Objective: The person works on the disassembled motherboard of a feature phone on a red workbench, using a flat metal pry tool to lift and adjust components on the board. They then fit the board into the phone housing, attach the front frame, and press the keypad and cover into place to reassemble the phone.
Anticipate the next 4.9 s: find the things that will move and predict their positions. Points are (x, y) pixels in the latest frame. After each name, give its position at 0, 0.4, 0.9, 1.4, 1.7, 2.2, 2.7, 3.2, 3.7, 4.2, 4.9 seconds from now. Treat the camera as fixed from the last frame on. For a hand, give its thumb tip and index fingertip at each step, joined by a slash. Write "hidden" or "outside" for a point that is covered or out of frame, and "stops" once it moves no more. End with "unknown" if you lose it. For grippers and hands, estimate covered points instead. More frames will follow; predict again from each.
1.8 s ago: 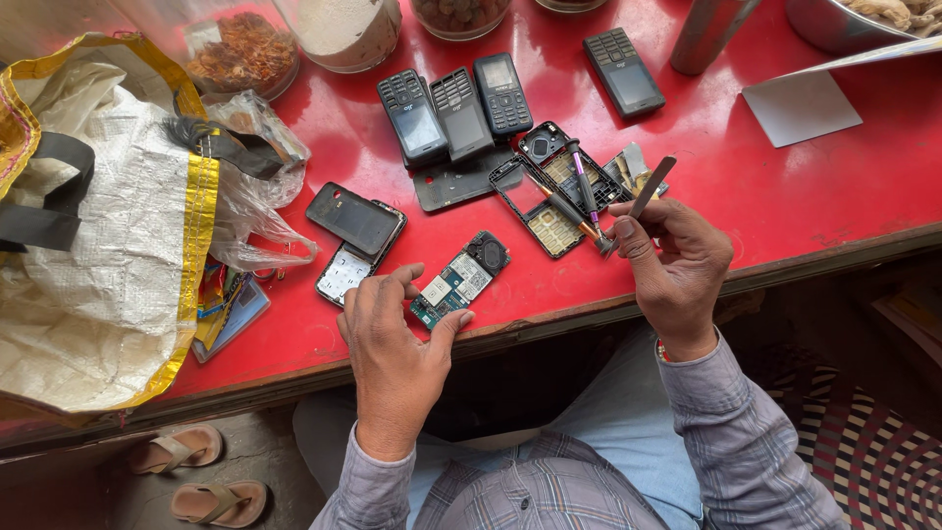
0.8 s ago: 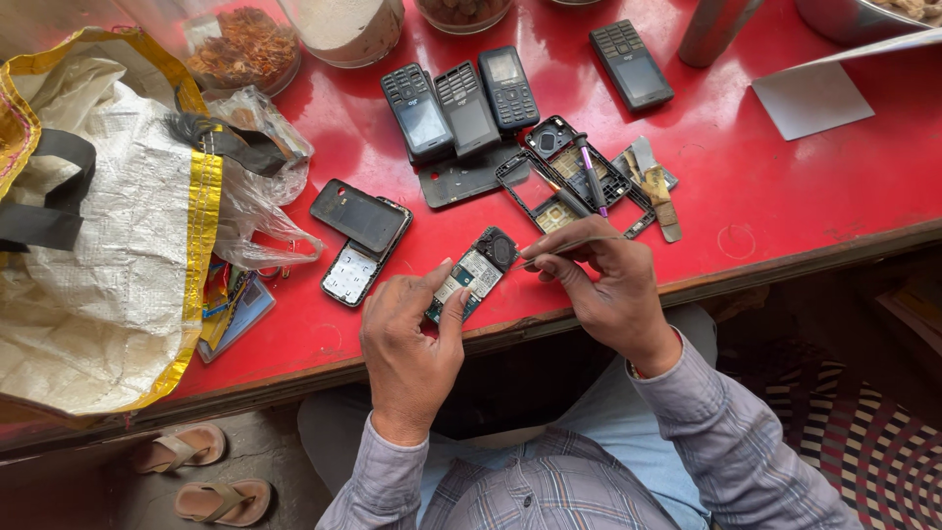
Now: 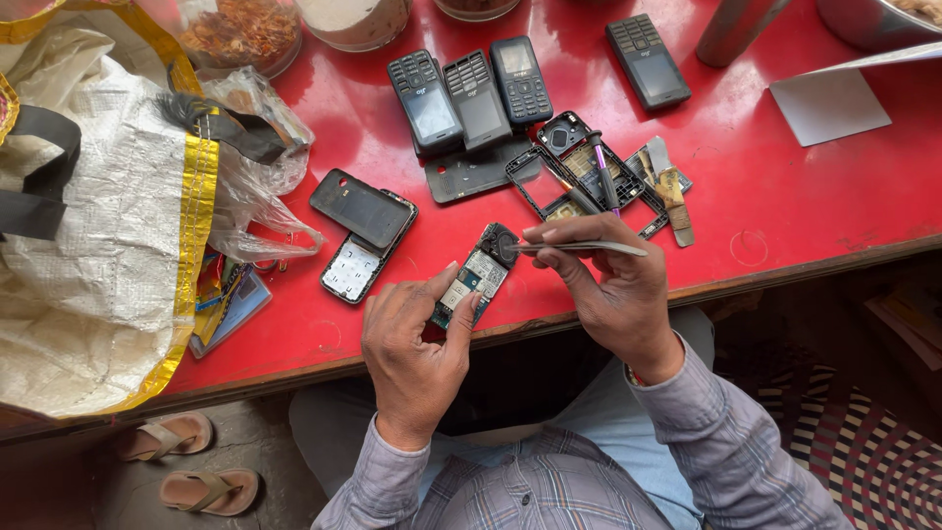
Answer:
phone motherboard with screen: (475, 277) (485, 273) (459, 290) (460, 295) (463, 298) (484, 293) (492, 279) (476, 309) (487, 314) (485, 315) (460, 299)
metal tweezers: (578, 247) (632, 236) (581, 275) (523, 264) stops
left hand: (475, 299)/(456, 268) (460, 308)/(452, 294) (449, 333)/(465, 314) (457, 327)/(440, 325) (453, 339)/(450, 335) (481, 334)/(482, 339) (491, 323)/(483, 326) (490, 368)/(445, 402) (497, 381)/(453, 400) (494, 381)/(454, 400) (441, 340)/(429, 353)
right hand: (546, 255)/(549, 235) (590, 233)/(602, 218) (553, 262)/(543, 244) (559, 242)/(543, 234) (519, 289)/(519, 251) (499, 304)/(530, 244) (519, 293)/(548, 272) (513, 376)/(525, 381) (515, 357)/(529, 347) (516, 359)/(527, 350) (559, 279)/(544, 264)

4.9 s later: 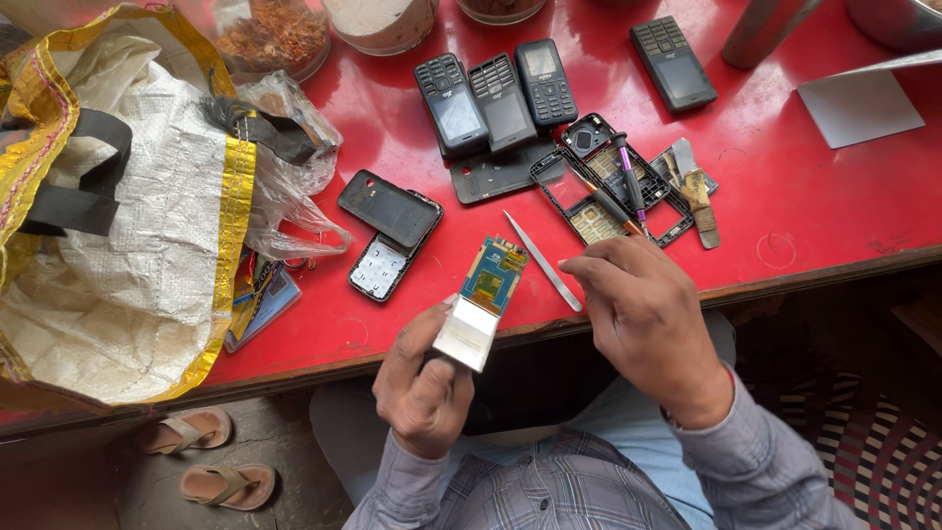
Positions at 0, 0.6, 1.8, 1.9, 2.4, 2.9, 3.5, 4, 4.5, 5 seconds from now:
phone motherboard with screen: (483, 299) (474, 297) (479, 299) (479, 300) (478, 300) (478, 300) (471, 297) (500, 314) (525, 306) (476, 283)
metal tweezers: (545, 264) (543, 246) (551, 272) (549, 278) (540, 289) (545, 285) (544, 245) (557, 254) stops
purple screwdriver: (630, 178) (630, 178) (630, 178) (630, 178) (630, 178) (630, 178) (630, 178) (630, 178) (630, 178) (618, 160)
left hand: (463, 339)/(452, 351) (450, 338)/(449, 340) (457, 336)/(457, 324) (456, 337)/(457, 324) (455, 335)/(455, 327) (455, 334)/(455, 326) (445, 336)/(449, 323) (472, 357)/(486, 336) (520, 381)/(474, 279) (473, 275)/(454, 231)
right hand: (582, 280)/(567, 264) (560, 264)/(574, 267) (594, 285)/(584, 270) (589, 291)/(581, 275) (588, 305)/(576, 284) (594, 305)/(579, 282) (579, 267)/(571, 251) (522, 311)/(544, 246) (550, 262)/(544, 227) (608, 176)/(629, 166)

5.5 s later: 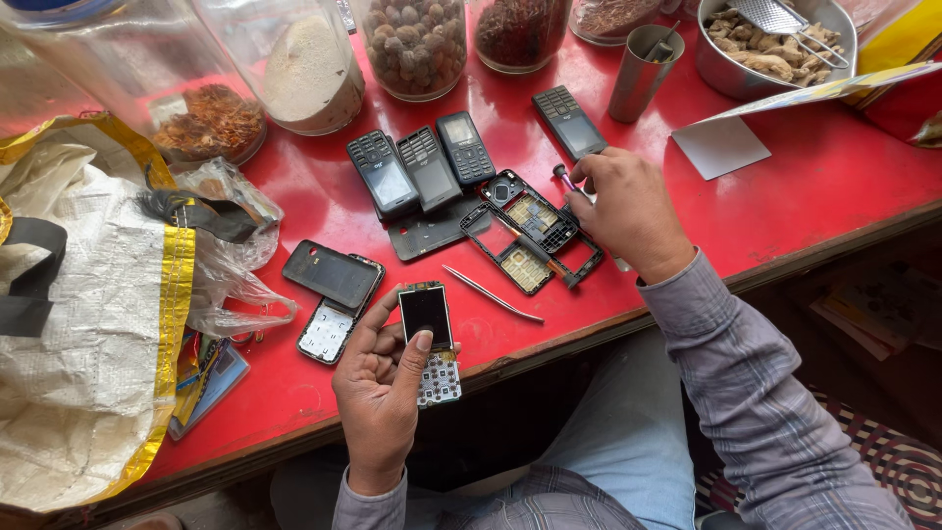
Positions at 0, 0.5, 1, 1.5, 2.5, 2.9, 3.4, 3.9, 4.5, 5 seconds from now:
phone motherboard with screen: (430, 344) (430, 340) (432, 325) (471, 327) (466, 308) (471, 305) (480, 300) (482, 298) (449, 308) (432, 301)
purple screwdriver: (574, 188) (570, 194) (565, 201) (558, 211) stops
black phone rear housing: (527, 211) (522, 209) (520, 249) (492, 279) (498, 304) (502, 300) (490, 307) (487, 304) (451, 314) (433, 307)
left hand: (427, 335)/(400, 289) (427, 329)/(400, 282) (432, 311)/(410, 274) (482, 303)/(469, 266) (450, 298)/(446, 274) (463, 300)/(452, 266) (470, 311)/(457, 277) (444, 321)/(443, 290) (453, 328)/(456, 299) (436, 321)/(428, 275)
right hand: (569, 191)/(576, 177) (522, 209)/(551, 190) (520, 256)/(517, 226) (491, 314)/(473, 267) (490, 332)/(485, 262) (493, 331)/(491, 259) (518, 267)/(504, 253) (529, 262)/(512, 254) (548, 230)/(539, 215) (567, 264)/(568, 250)

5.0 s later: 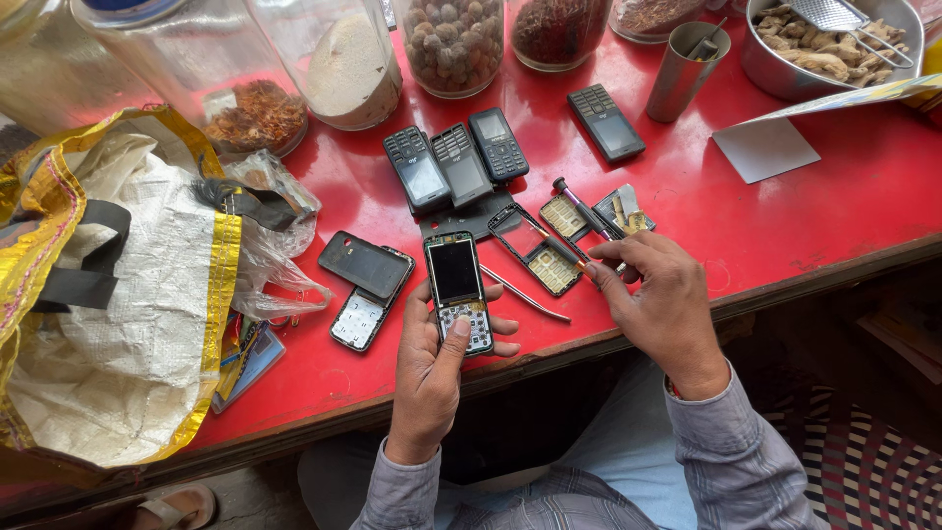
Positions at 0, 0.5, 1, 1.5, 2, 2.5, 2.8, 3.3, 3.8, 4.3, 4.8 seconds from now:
phone motherboard with screen: (459, 294) (457, 296) (455, 296) (456, 295) (460, 292) (471, 281) (470, 278) (471, 281) (476, 282) (481, 279) (487, 285)
phone front cover with keypad: (578, 234) (578, 234) (587, 238) (601, 225) (563, 260) (468, 305) (463, 300) (463, 300) (467, 302) (469, 301) (476, 307)
left hand: (462, 315)/(455, 269) (461, 318)/(453, 271) (459, 320)/(452, 273) (460, 319)/(452, 271) (459, 313)/(458, 271) (441, 296)/(472, 269) (435, 298)/(466, 264) (433, 301)/(465, 263) (440, 299)/(468, 265) (437, 302)/(467, 252) (462, 315)/(462, 251)
right hand: (596, 265)/(597, 250) (634, 260)/(630, 245) (607, 285)/(612, 274) (645, 236)/(641, 235) (615, 203)/(601, 212) (460, 232)/(453, 222) (469, 354)/(472, 215) (462, 367)/(479, 214) (462, 366)/(490, 223) (468, 372)/(500, 219) (485, 383)/(492, 225)

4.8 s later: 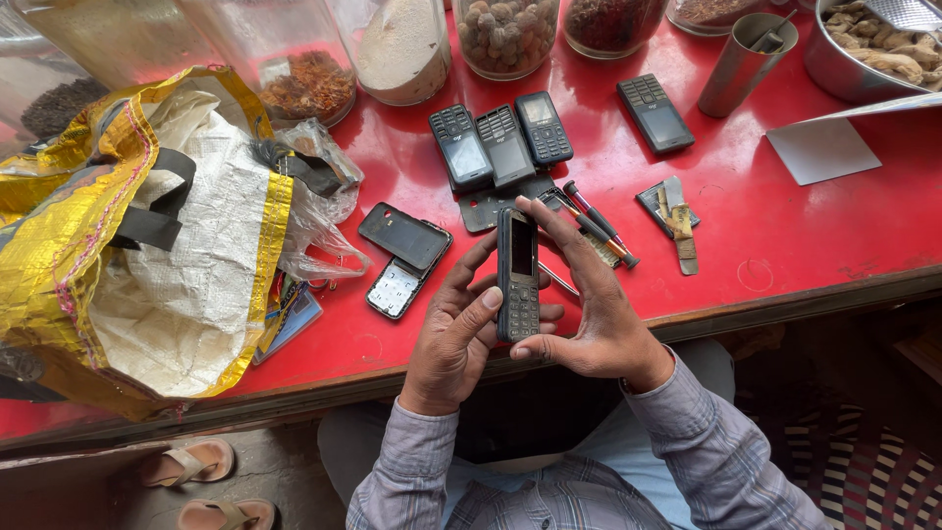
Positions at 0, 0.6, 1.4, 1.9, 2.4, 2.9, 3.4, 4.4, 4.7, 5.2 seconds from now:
phone motherboard with screen: (521, 265) (519, 267) (526, 290) (532, 293) (524, 291) (529, 276) (534, 275) (541, 285) stops
black phone rear housing: (503, 277) (502, 280) (510, 288) (515, 291) hidden hidden hidden (554, 296) (556, 292) (553, 302)
phone front cover with keypad: (520, 277) (518, 280) (520, 297) (522, 300) (516, 301) (518, 282) (525, 281) (533, 289) stops
left hand: (494, 293)/(498, 231) (496, 302)/(499, 231) (507, 306)/(518, 266) (515, 306)/(528, 271) (491, 285)/(514, 267) (523, 319)/(493, 256) (528, 317)/(502, 258) (537, 335)/(517, 284) (533, 330)/(514, 282) (544, 339)/(513, 284)
right hand: (512, 360)/(533, 205) (511, 362)/(533, 210) (554, 269)/(545, 244) (562, 275)/(550, 255) (569, 266)/(543, 226) (565, 297)/(547, 227) (568, 298)/(561, 221) (569, 296)/(563, 230) (569, 292)/(566, 230) (577, 300)/(563, 230)

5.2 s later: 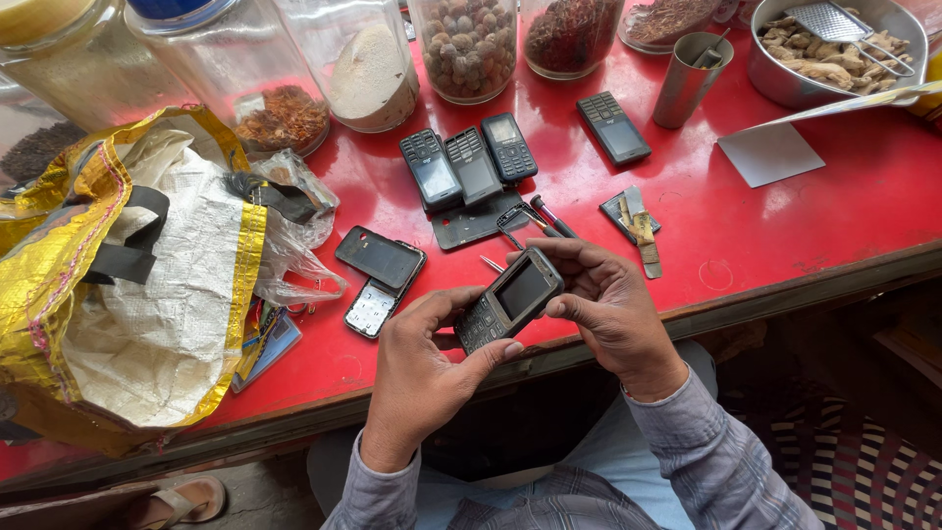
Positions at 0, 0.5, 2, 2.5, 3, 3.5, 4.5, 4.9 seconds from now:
phone motherboard with screen: (515, 296) (516, 296) (513, 296) (515, 293) (517, 292) (518, 298) (454, 311) (449, 308)
black phone rear housing: (527, 312) hidden (503, 281) (504, 281) (505, 281) (489, 293) (456, 317) (451, 313)
phone front cover with keypad: (508, 302) (509, 301) (503, 296) (504, 295) (506, 295) (507, 303) (702, 175) (606, 216)
left hand: (519, 348)/(488, 297) (513, 347)/(479, 292) (459, 305)/(457, 270) (459, 303)/(460, 274) (461, 308)/(458, 275) (491, 342)/(463, 281) (446, 343)/(416, 299) (443, 342)/(412, 300)
right hand: (549, 308)/(532, 242) (550, 305)/(536, 237) (557, 282)/(542, 261) (559, 285)/(544, 263) (558, 285)/(545, 256) (536, 332)/(524, 260) (693, 210)/(744, 166) (598, 237)/(639, 195)

